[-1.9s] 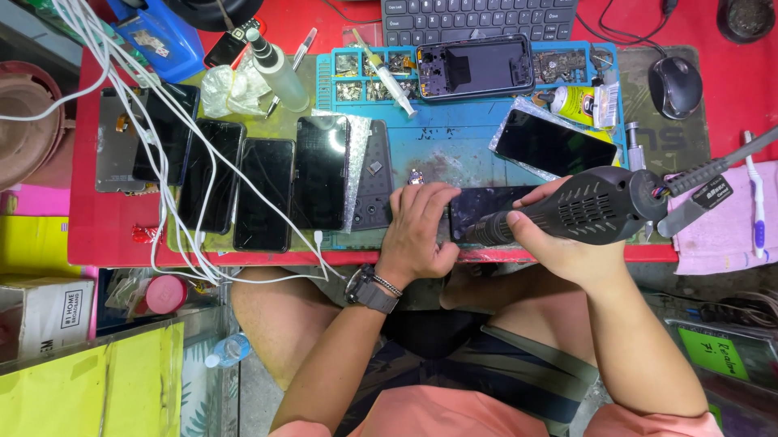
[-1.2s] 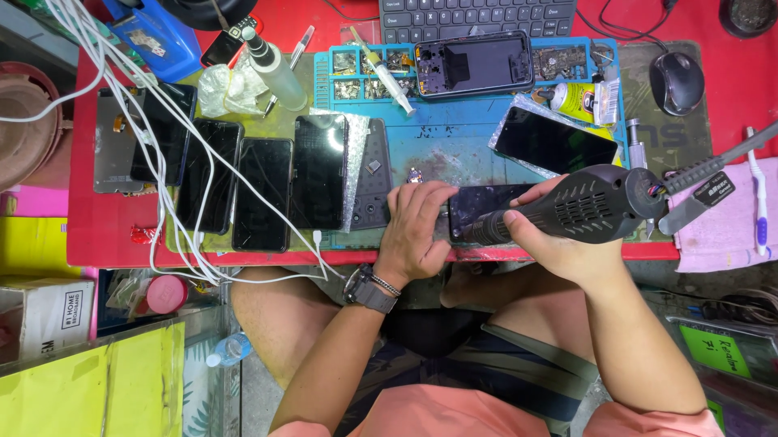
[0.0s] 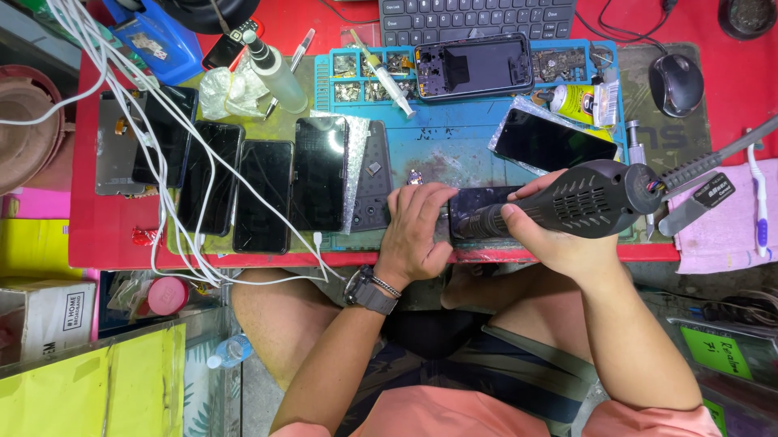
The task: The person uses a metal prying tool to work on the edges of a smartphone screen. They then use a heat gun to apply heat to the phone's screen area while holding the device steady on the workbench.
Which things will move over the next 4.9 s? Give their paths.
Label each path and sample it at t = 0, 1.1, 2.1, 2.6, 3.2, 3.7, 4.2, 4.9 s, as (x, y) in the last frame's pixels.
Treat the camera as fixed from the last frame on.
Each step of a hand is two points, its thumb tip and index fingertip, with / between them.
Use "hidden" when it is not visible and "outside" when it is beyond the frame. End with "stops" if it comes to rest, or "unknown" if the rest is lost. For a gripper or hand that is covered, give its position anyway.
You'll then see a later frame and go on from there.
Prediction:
black heat gun: (566, 203) (570, 200) (572, 194) (573, 195) (572, 193) (570, 188) (578, 182) (593, 179)
right hand: (512, 207)/(523, 195) (513, 200)/(525, 188) (513, 191)/(527, 178) (514, 190)/(528, 178) (511, 187)/(527, 174) (511, 182)/(525, 169) (519, 176)/(536, 163) (533, 170)/(545, 167)

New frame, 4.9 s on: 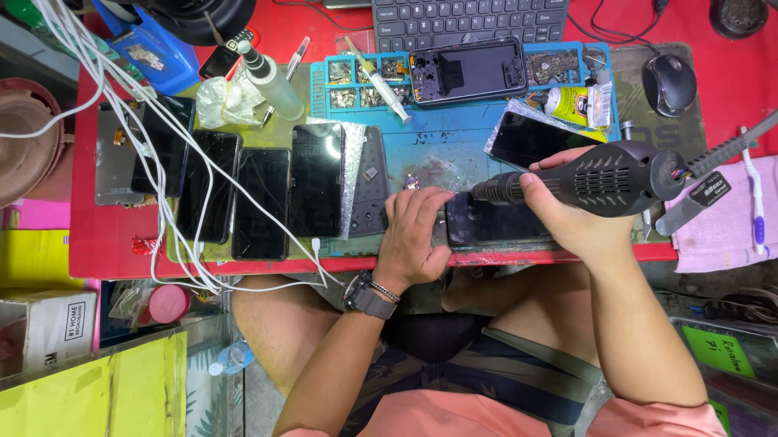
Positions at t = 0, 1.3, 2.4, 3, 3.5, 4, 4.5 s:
black heat gun: (588, 181) (621, 181) (660, 181) (678, 182) (691, 183) (698, 183) (703, 182)
right hand: (528, 173)/(541, 170) (560, 171)/(573, 170) (597, 170)/(614, 169) (615, 168)/(632, 170) (624, 167)/(641, 169) (635, 168)/(651, 171) (642, 166)/(657, 173)

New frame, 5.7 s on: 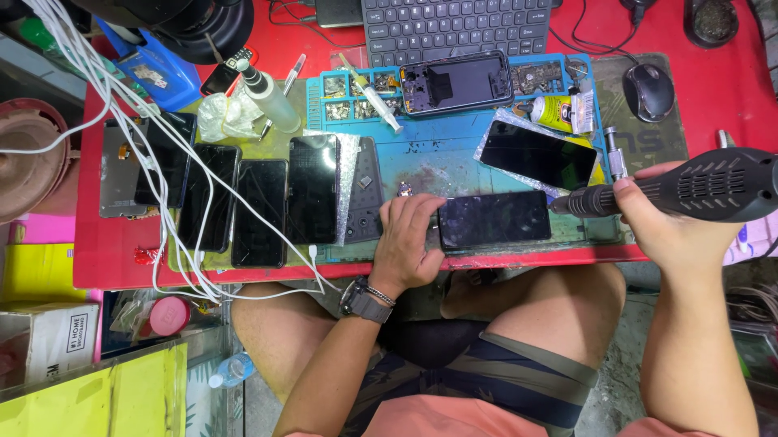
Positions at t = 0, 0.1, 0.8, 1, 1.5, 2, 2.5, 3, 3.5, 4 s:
black heat gun: (684, 189) (684, 191) (686, 199) (684, 201) (683, 206) (682, 208) (681, 211) (673, 212) (662, 210) (643, 210)
right hand: (626, 178)/(640, 188) (625, 180)/(640, 188) (627, 189)/(642, 192) (626, 190)/(643, 193) (625, 195)/(640, 199) (625, 199)/(641, 204) (624, 202)/(640, 208) (616, 204)/(631, 208) (604, 204)/(617, 207) (587, 205)/(598, 208)

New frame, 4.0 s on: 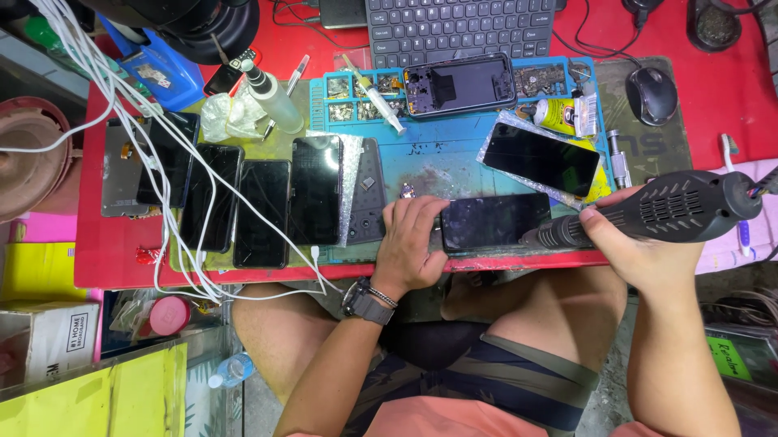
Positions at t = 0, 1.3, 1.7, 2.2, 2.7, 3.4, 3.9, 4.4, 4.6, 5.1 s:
black heat gun: (647, 212) (603, 211) (591, 213) (579, 217) (572, 218) (592, 216) (621, 216) (651, 219) (662, 219) (674, 219)
right hand: (590, 207)/(601, 210) (549, 211)/(560, 209) (535, 214)/(546, 210) (525, 216)/(535, 213) (519, 219)/(530, 215) (538, 217)/(547, 214) (565, 215)/(576, 214) (595, 214)/(605, 216) (604, 213)/(616, 216) (615, 211)/(629, 215)

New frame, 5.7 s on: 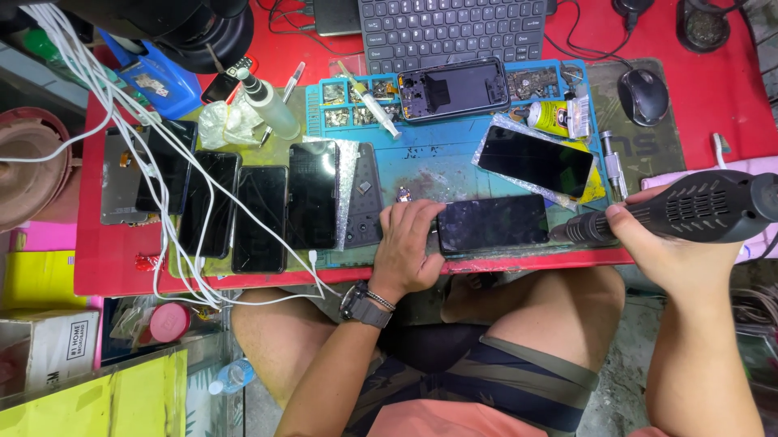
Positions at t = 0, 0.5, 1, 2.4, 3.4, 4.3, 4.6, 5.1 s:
black heat gun: (675, 210) (676, 202) (672, 200) (638, 187) (584, 187) (550, 189) (549, 191) (564, 186)
right hand: (618, 202)/(633, 208) (615, 192)/(631, 195) (612, 189)/(626, 192) (580, 178)/(595, 178) (530, 183)/(540, 180) (500, 191)/(514, 180) (499, 193)/(513, 182) (511, 185)/(525, 176)

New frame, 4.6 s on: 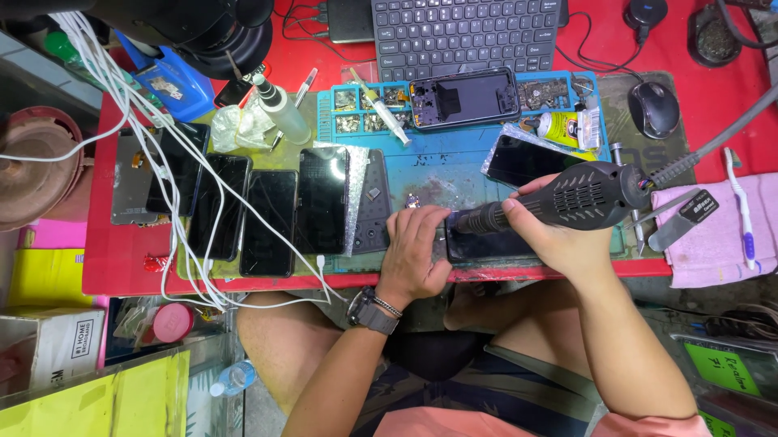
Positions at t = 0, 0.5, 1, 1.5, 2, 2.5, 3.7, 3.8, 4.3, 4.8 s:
black heat gun: (560, 202) (576, 197) (619, 197) (650, 196) (674, 194) (692, 192) (690, 214) (690, 217) (686, 221) (644, 217)
right hand: (510, 202)/(524, 192) (522, 195)/(537, 186) (562, 190)/(574, 192) (593, 188)/(607, 189) (615, 182)/(631, 185) (630, 178)/(647, 186) (632, 206)/(647, 212) (631, 209)/(648, 215) (625, 212)/(640, 218) (587, 213)/(601, 216)

